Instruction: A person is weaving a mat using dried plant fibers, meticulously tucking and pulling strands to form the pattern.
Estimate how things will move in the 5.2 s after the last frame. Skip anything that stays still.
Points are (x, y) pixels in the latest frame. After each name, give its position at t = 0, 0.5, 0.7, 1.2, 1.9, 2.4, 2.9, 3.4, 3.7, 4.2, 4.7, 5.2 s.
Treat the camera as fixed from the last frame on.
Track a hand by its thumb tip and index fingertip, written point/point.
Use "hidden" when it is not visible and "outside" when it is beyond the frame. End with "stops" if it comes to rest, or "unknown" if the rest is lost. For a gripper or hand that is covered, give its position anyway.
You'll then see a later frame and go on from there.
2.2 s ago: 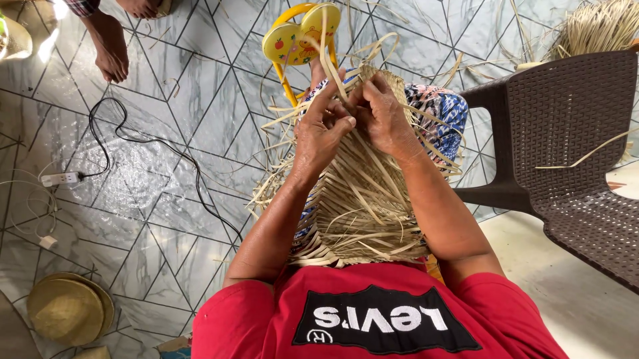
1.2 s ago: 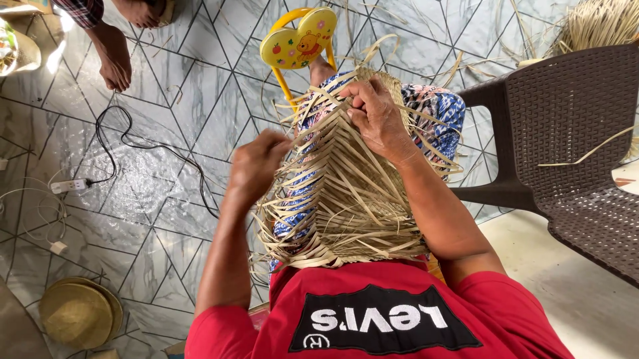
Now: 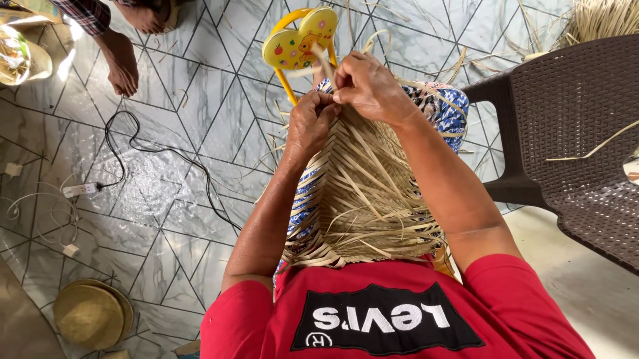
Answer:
partly woven straw mat: (365, 182) (364, 181) (364, 179) (364, 179) (366, 180) (364, 180) (368, 178) (369, 178) (373, 181) (370, 181) (389, 196) (384, 193)
left hand: (338, 107)/(336, 105) (338, 110)/(339, 111) (340, 111)/(341, 109) (336, 109)/(338, 108) (343, 109)/(346, 109) (346, 106)/(345, 109) (339, 105)/(337, 109) (346, 101)/(332, 111) (347, 105)/(335, 112) (347, 102)/(333, 106) (379, 125)/(359, 124) (361, 135)/(348, 134)
right hand: (334, 96)/(341, 89) (345, 112)/(360, 113) (351, 93)/(358, 99) (331, 98)/(339, 93) (372, 113)/(382, 116) (360, 124)/(373, 129) outside/(430, 25) (411, 95)/(410, 85) (576, 78)/outside (403, 253)/(387, 242) (426, 263)/(417, 252) (414, 209)/(427, 202)

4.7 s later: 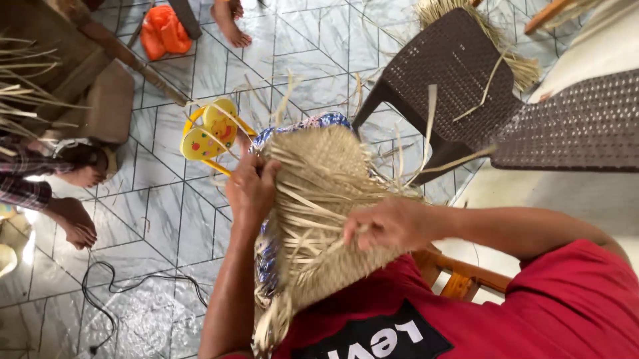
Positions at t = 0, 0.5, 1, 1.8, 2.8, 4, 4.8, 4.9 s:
partly woven straw mat: (321, 214) (319, 214) (302, 213) (297, 216) (296, 217) (280, 215) (305, 215) (303, 214)
left hand: (280, 164)/(266, 171) (275, 179)/(264, 183) (218, 164)/(220, 172) (249, 191)/(249, 188) (192, 207)/(189, 195) (91, 278)/(80, 258) (273, 176)/(268, 177) (272, 177)/(269, 178)
right hand: (364, 253)/(354, 248) (330, 213)/(339, 203) (274, 214)/(279, 206) (260, 170)/(261, 171) (266, 171)/(261, 170) (268, 169)/(259, 172) (270, 175)/(259, 163) (269, 176)/(259, 162)

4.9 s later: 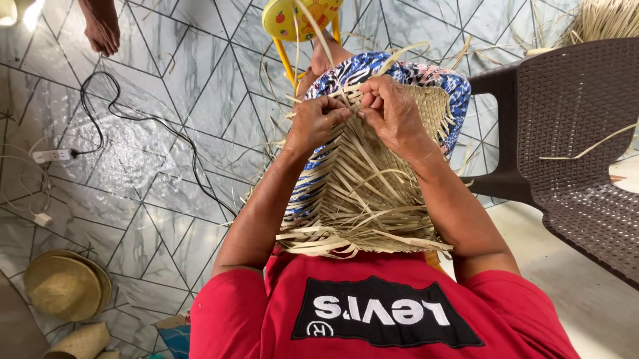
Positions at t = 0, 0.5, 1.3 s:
right hand: (359, 112)/(362, 91) (368, 111)/(368, 109) (339, 86)/(342, 83)

